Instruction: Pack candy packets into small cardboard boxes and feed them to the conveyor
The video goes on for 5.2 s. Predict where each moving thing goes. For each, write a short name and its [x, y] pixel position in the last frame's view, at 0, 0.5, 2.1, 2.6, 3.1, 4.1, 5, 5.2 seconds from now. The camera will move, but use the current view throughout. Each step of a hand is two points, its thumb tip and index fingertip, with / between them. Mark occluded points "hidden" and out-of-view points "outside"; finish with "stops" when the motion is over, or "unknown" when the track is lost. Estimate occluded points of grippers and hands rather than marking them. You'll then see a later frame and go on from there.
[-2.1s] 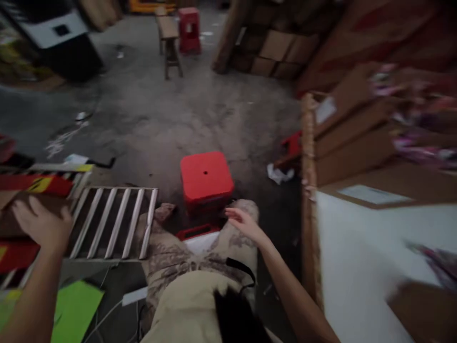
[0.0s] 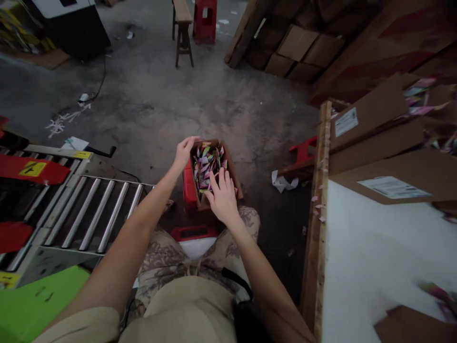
small cardboard box of candy: [214, 174] [217, 178] [209, 178] [210, 172] [219, 176] [80, 220] hidden hidden
left hand: [193, 138]/[199, 140] [216, 148]/[212, 155] [200, 166]/[195, 161] [203, 171]/[192, 164] unknown
right hand: [206, 193]/[211, 176] [213, 186]/[210, 174] [211, 192]/[208, 180] [197, 193]/[214, 171] [238, 176]/[236, 167] [99, 226]/[89, 208] [263, 266]/[254, 249] [441, 324]/outside

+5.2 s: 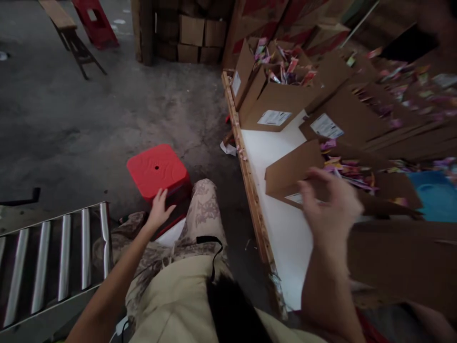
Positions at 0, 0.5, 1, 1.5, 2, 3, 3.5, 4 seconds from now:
small cardboard box of candy: [328, 181] [326, 171] [195, 163] [154, 164] [158, 168] [154, 164] [170, 172] [3, 281]
left hand: [175, 205]/[168, 192] [240, 170]/[249, 179] [141, 190]/[163, 181] [155, 204]/[155, 207] [145, 143]/[146, 149] [123, 141]/[130, 140] [152, 182]/[163, 184] [15, 294]/outside
right hand: [287, 183]/[296, 170] [343, 161]/[357, 179] [184, 197]/[191, 199] [175, 182]/[170, 181] [147, 178]/[148, 169] [139, 187]/[155, 165] [180, 178]/[187, 159] [42, 291]/outside

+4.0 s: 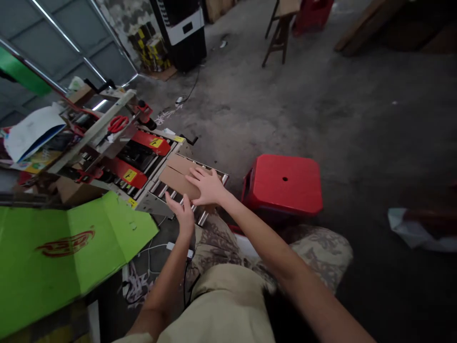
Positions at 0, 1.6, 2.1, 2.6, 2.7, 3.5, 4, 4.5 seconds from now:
small cardboard box of candy: hidden hidden outside [314, 169] [314, 166] [310, 171] [309, 167] [302, 171]
left hand: [186, 190]/[171, 185] outside [365, 236]/[379, 266] [274, 157]/[276, 155] [274, 146]/[272, 142] [320, 142]/[309, 151] [316, 134]/[309, 143] [317, 159]/[321, 151]

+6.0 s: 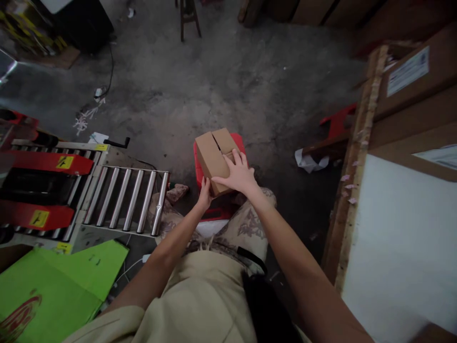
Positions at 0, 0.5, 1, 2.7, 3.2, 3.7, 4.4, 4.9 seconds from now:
small cardboard box of candy: [219, 161] [212, 172] [106, 201] hidden hidden hidden hidden hidden
small cardboard box of candy: hidden hidden hidden hidden [425, 286] [216, 164] [222, 160] [225, 161]
right hand: [213, 177]/[224, 155] [203, 192]/[217, 166] [123, 214]/[112, 191] unknown

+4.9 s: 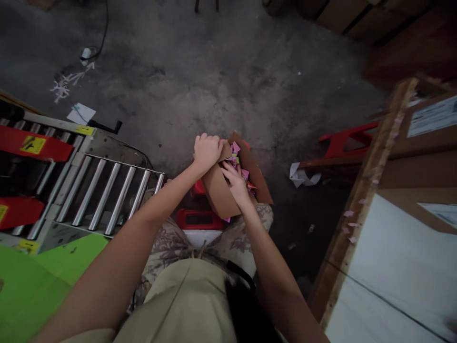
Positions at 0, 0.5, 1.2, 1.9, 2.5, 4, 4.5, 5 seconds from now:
small cardboard box of candy: [232, 177] [232, 180] [231, 176] [228, 182] [223, 181] [84, 217] [66, 206] hidden
left hand: [222, 139]/[218, 144] [220, 133]/[214, 146] [220, 134]/[213, 148] [235, 148]/[232, 146] [210, 126]/[215, 127] [98, 240]/[66, 225] [101, 208]/[76, 187] [175, 196]/[174, 175]
right hand: [221, 177]/[214, 166] [234, 219]/[236, 215] [216, 182]/[212, 182] [242, 182]/[247, 167] [211, 208]/[235, 174] [117, 238]/[95, 206] [190, 213]/[188, 191] [276, 216]/[273, 205]

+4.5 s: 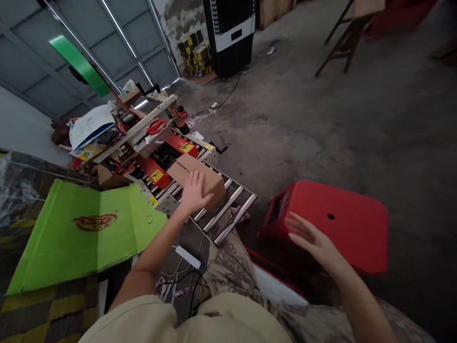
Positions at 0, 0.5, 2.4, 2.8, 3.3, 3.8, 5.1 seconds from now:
small cardboard box of candy: hidden hidden [386, 231] [401, 217] [368, 210] [373, 216] [378, 214]
left hand: [214, 192]/[205, 172] [270, 212]/[281, 191] unknown
right hand: [293, 234]/[290, 213] outside [394, 264]/[391, 268] [343, 233]/[382, 210] [321, 202]/[328, 188] [361, 207]/[342, 194] [302, 213]/[352, 200]

